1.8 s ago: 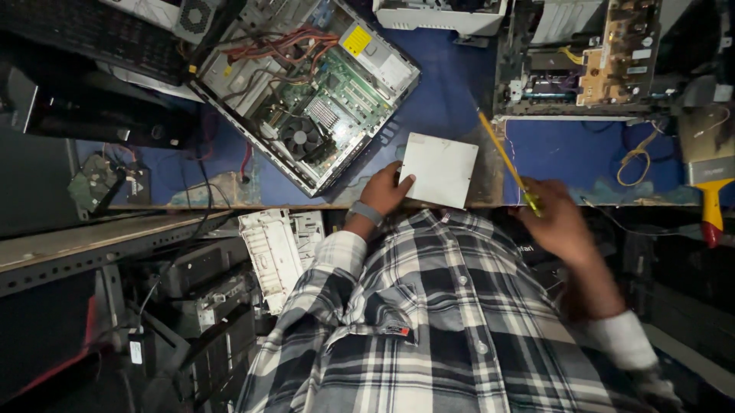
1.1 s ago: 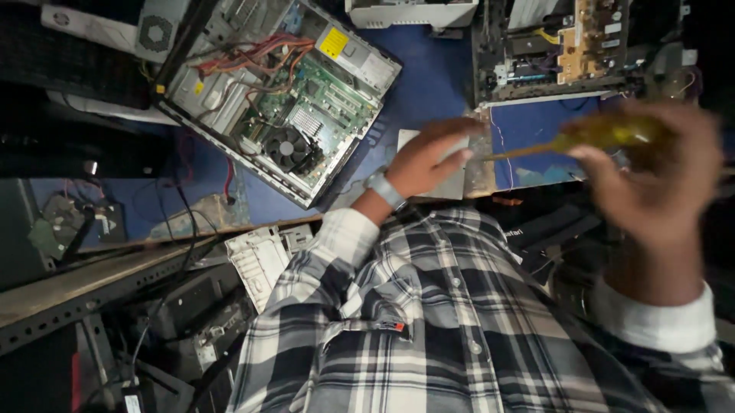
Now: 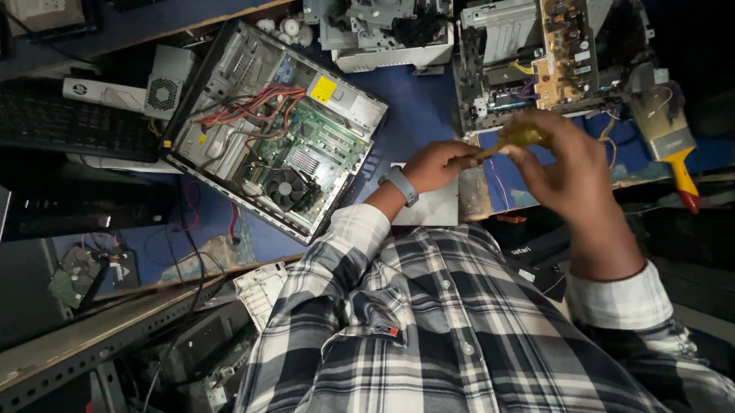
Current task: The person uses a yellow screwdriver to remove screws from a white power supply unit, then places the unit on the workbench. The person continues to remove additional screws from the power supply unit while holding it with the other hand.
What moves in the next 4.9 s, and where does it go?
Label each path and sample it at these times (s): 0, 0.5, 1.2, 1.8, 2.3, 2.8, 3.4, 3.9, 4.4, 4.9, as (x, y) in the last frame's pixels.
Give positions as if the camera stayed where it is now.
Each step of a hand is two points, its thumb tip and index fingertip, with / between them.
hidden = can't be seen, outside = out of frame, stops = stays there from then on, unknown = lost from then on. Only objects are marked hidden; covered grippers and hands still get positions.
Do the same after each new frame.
yellow screwdriver: (511, 139) (507, 147) (515, 143) (508, 128) (479, 153) (476, 158) (493, 154) (487, 135) (483, 132) (457, 141)
left hand: (475, 164)/(485, 153) (475, 168)/(475, 157) (481, 164)/(479, 151) (481, 158)/(474, 150) (469, 157)/(478, 151) (465, 168)/(471, 160) (461, 165)/(458, 157) (461, 164)/(460, 147) (457, 158)/(450, 147) (454, 162)/(452, 151)
right hand: (505, 147)/(519, 112) (498, 157)/(506, 139) (496, 150)/(515, 133) (491, 138)/(503, 123) (519, 105)/(514, 140) (513, 130)/(518, 160) (484, 156)/(504, 131) (523, 127)/(492, 120) (468, 139)/(498, 108) (478, 149)/(464, 108)

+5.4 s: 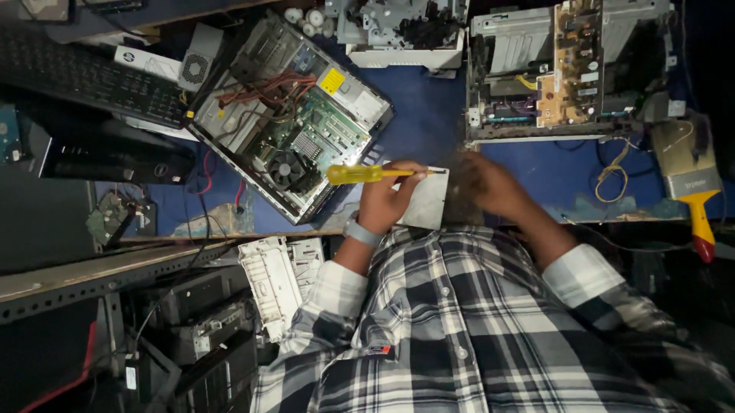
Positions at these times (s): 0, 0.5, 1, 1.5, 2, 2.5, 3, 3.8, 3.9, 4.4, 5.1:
yellow screwdriver: (379, 173) (342, 187) (314, 178) (321, 170) (329, 168) (380, 153) (419, 126) (430, 132) (436, 130) (417, 143) (422, 117)
left hand: (422, 175)/(423, 171) (394, 189)/(390, 184) (359, 170)/(357, 165) (366, 165)/(361, 160) (370, 164)/(369, 164) (393, 163)/(385, 154) (412, 156)/(403, 148) (421, 154)/(416, 146) (421, 154)/(418, 146) (422, 152)/(425, 146) (425, 146)/(419, 135)
right hand: (460, 189)/(457, 159) (475, 189)/(472, 178) (504, 171)/(509, 166) (501, 173)/(511, 167) (503, 175)/(511, 166) (466, 164)/(474, 147) (407, 140)/(412, 108) (415, 146)/(422, 114) (415, 140)/(425, 114) (402, 114)/(436, 139) (411, 90)/(415, 118)

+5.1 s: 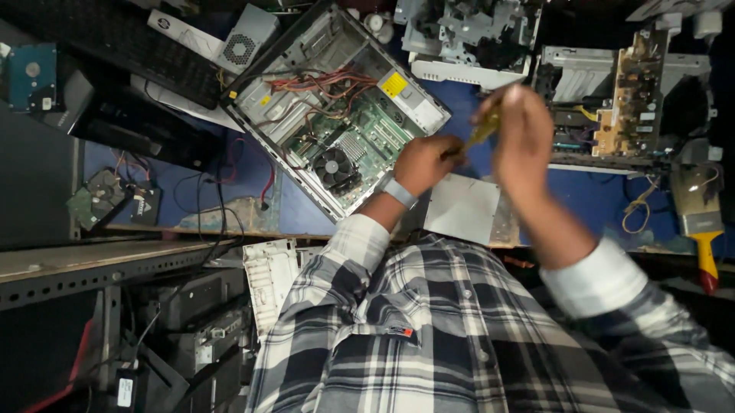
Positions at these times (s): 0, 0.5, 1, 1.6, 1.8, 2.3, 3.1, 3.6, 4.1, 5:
yellow screwdriver: (482, 132) (486, 144) (478, 150) (481, 137) (495, 159) (481, 146) (418, 146) (383, 162) (380, 166) (420, 194)
left hand: (468, 162)/(462, 151) (461, 161)/(467, 153) (460, 164)/(464, 156) (464, 173)/(461, 161) (461, 171)/(468, 164) (462, 166)/(459, 155) (431, 172)/(430, 165) (413, 183)/(410, 176) (408, 190)/(407, 182) (397, 220)/(397, 217)
right hand: (500, 102)/(487, 131) (506, 112)/(494, 130) (505, 112)/(492, 138) (484, 134)/(483, 139) (480, 150)/(484, 156) (463, 148)/(470, 139) (454, 172)/(454, 163) (442, 178)/(445, 176) (483, 175)/(487, 167) (552, 195)/(558, 194)

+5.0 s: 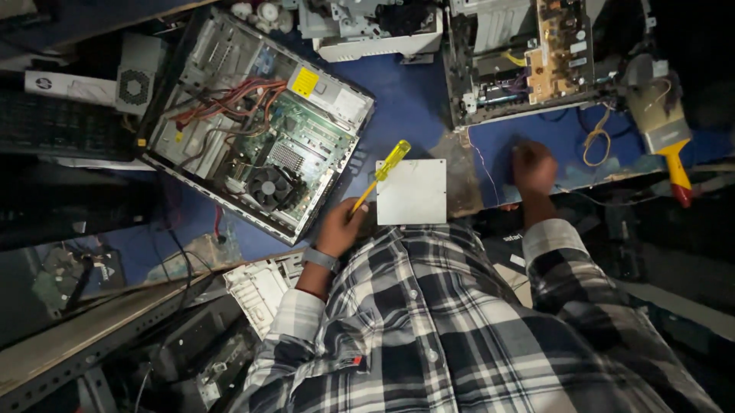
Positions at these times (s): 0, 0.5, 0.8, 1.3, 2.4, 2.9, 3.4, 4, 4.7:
yellow screwdriver: (381, 174) (382, 174) (366, 163) (372, 182) (376, 189) (377, 178) (406, 181) (359, 168) (349, 156)
white power supply unit: (411, 192) (412, 191) (412, 191) (414, 211) (407, 232) (410, 227) (426, 219) (431, 205) (434, 196)
left hand: (365, 207)/(365, 203) (374, 208)/(368, 203) (386, 213)/(367, 200) (391, 234)/(373, 216) (398, 258)/(373, 210) (402, 259)/(371, 201) (394, 251)/(385, 215) (391, 233)/(368, 216) (385, 220)/(360, 202)
right hand: (515, 139)/(521, 135) (448, 188)/(453, 176) (421, 165)/(428, 149) (433, 211)/(436, 168) (443, 242)/(435, 185) (455, 242)/(448, 176) (478, 229)/(456, 155) (488, 203)/(462, 143) (473, 201)/(474, 140)

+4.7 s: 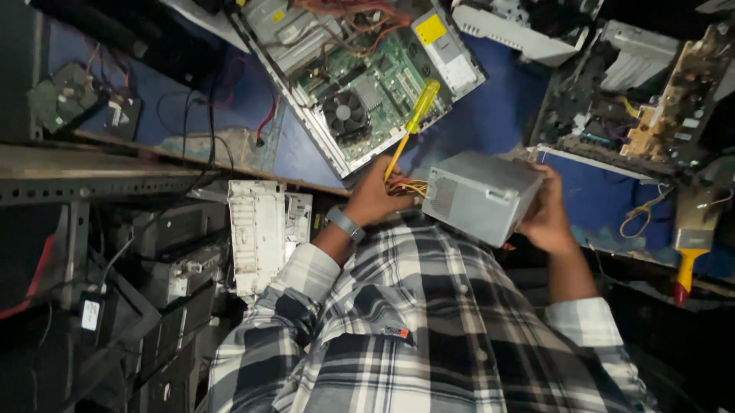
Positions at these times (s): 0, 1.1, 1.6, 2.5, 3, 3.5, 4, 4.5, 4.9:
yellow screwdriver: (412, 126) (393, 159) (408, 149) (417, 155) (453, 133) (463, 141) (517, 138) (523, 130) (520, 132)
white power supply unit: (481, 198) (457, 215) (452, 188) (452, 183) (465, 184) stops
left hand: (415, 202)/(398, 175) (399, 234)/(381, 199) (405, 211)/(386, 186) (406, 202)/(394, 183) (419, 173)/(417, 175) (478, 170)/(487, 162) (482, 151)/(488, 140) (493, 145)/(499, 132) (493, 145)/(498, 132)
right hand: (501, 222)/(532, 167) (510, 214)/(517, 177) (483, 193)/(490, 148) (478, 167)/(480, 155) (475, 404)/(517, 398) (579, 166)/(629, 124) (517, 150)/(530, 111) (521, 143)/(535, 106) (518, 148)/(535, 102)

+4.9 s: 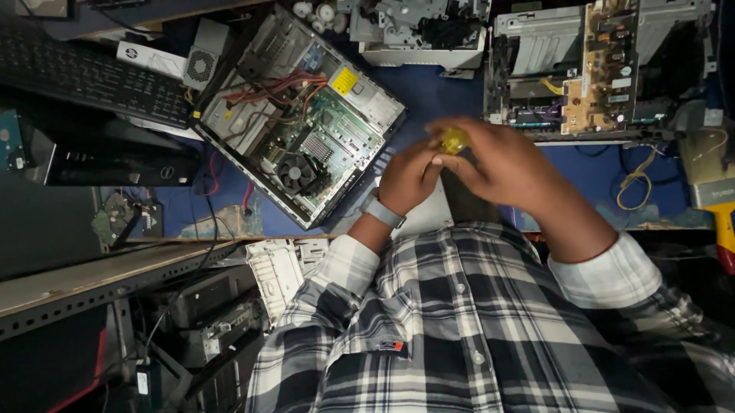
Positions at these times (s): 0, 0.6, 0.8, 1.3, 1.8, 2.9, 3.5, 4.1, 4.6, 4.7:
yellow screwdriver: (451, 143) hidden hidden hidden (454, 143) (436, 137) (424, 129) hidden hidden hidden
left hand: (443, 158)/(445, 144) (442, 165)/(436, 155) (443, 157)/(443, 150) (451, 166)/(449, 160) (446, 162)/(450, 144) (444, 159)/(444, 146) (438, 155)/(433, 145) (437, 159)/(427, 136) (437, 163)/(440, 150) (438, 165)/(439, 156)
right hand: (439, 164)/(436, 121) (429, 143)/(450, 155) (424, 112)/(445, 136) (443, 135)/(470, 157) (430, 148)/(439, 142) (420, 155)/(428, 140) (413, 150)/(419, 131) (423, 140)/(420, 140) (423, 148)/(440, 172) (428, 140)/(423, 156)

